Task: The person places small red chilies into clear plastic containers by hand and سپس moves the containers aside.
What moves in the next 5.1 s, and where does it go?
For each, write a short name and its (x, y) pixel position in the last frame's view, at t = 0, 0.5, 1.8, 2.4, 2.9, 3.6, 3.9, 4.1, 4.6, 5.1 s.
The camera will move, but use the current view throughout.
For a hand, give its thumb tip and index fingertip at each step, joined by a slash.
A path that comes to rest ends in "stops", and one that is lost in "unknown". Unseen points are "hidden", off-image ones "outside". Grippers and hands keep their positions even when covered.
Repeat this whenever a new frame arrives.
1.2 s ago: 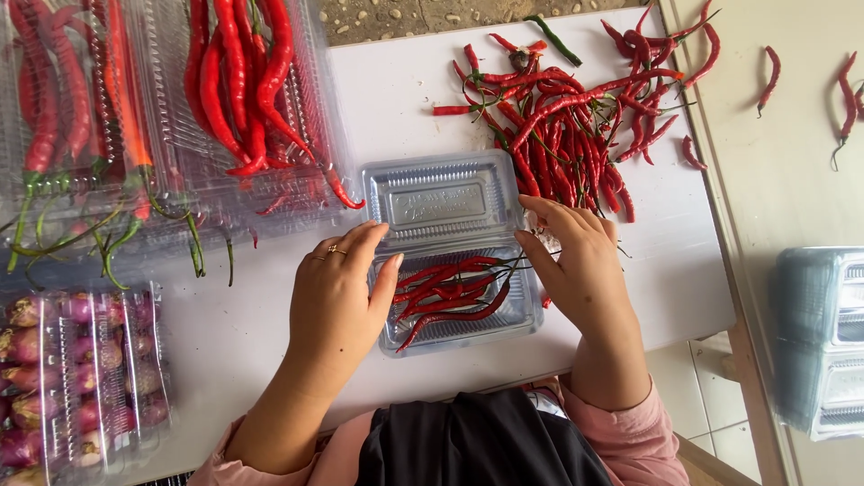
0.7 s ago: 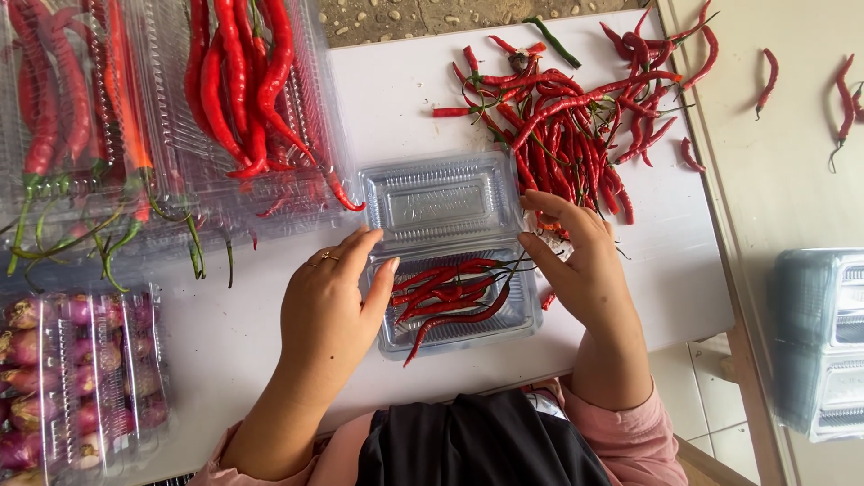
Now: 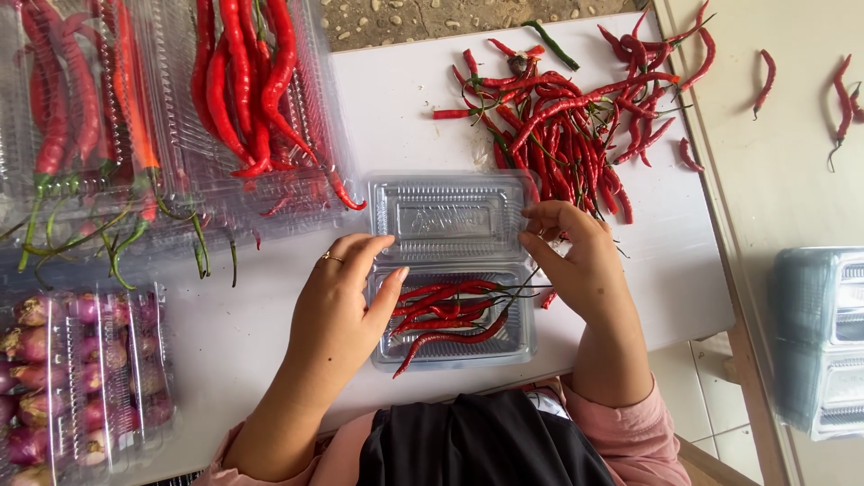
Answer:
clear plastic clamshell container with red chilies: (451, 274) (461, 275) (485, 321) (481, 322) (472, 324) (469, 329) (474, 328) (478, 335) (481, 339) (483, 340)
stack of open empty clear plastic containers: (450, 271) (470, 285) stops
left hand: (403, 273)/(389, 240) (393, 273)/(364, 242) (421, 327)/(433, 294) (429, 333)/(434, 294) (426, 333)/(429, 295) (410, 327)/(431, 307) (421, 336)/(426, 293) (424, 343)/(434, 299) (431, 358)/(446, 313) (441, 362)/(416, 286)
right hand: (520, 238)/(526, 216) (536, 243)/(543, 229) (584, 317)/(566, 305) (575, 320)/(566, 299) (577, 320)/(569, 302) (549, 339)/(542, 305) (556, 322)/(547, 284) (511, 349)/(513, 300) (498, 359)/(500, 305) (520, 265)/(539, 223)

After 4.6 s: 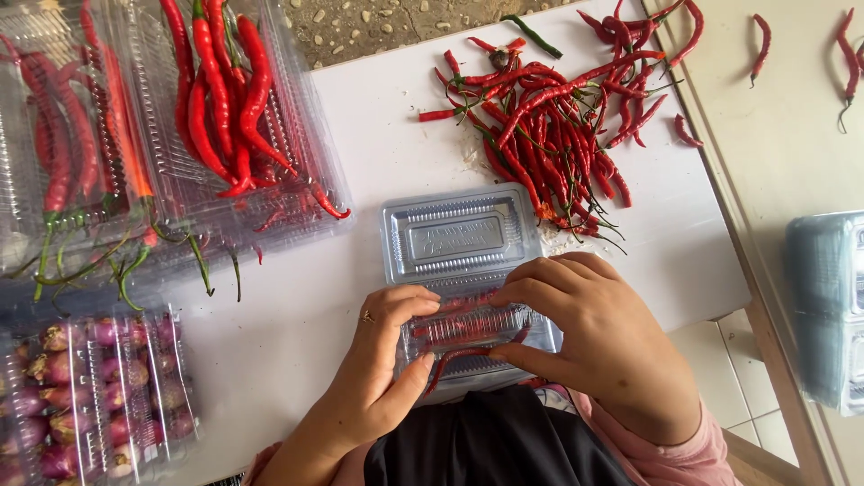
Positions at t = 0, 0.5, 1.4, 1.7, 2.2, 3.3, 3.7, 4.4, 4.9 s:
clear plastic clamshell container with red chilies: (473, 335) (474, 336) (475, 330) (475, 328) (471, 333) (465, 309) (464, 338) (280, 314) outside
left hand: (426, 357)/(436, 312) (436, 360)/(403, 288) (448, 352)/(428, 271) (451, 357)/(424, 268) (456, 364)/(421, 273) (419, 345)/(385, 312) (381, 344)/(364, 316) (128, 466)/(160, 292) outside
right hand: (490, 354)/(489, 300) (503, 259)/(518, 216) (507, 344)/(504, 270) (502, 347)/(500, 265) (498, 354)/(495, 283) (508, 314)/(516, 250) (554, 309)/(502, 245) (347, 409)/(270, 216) (118, 77)/(168, 33)

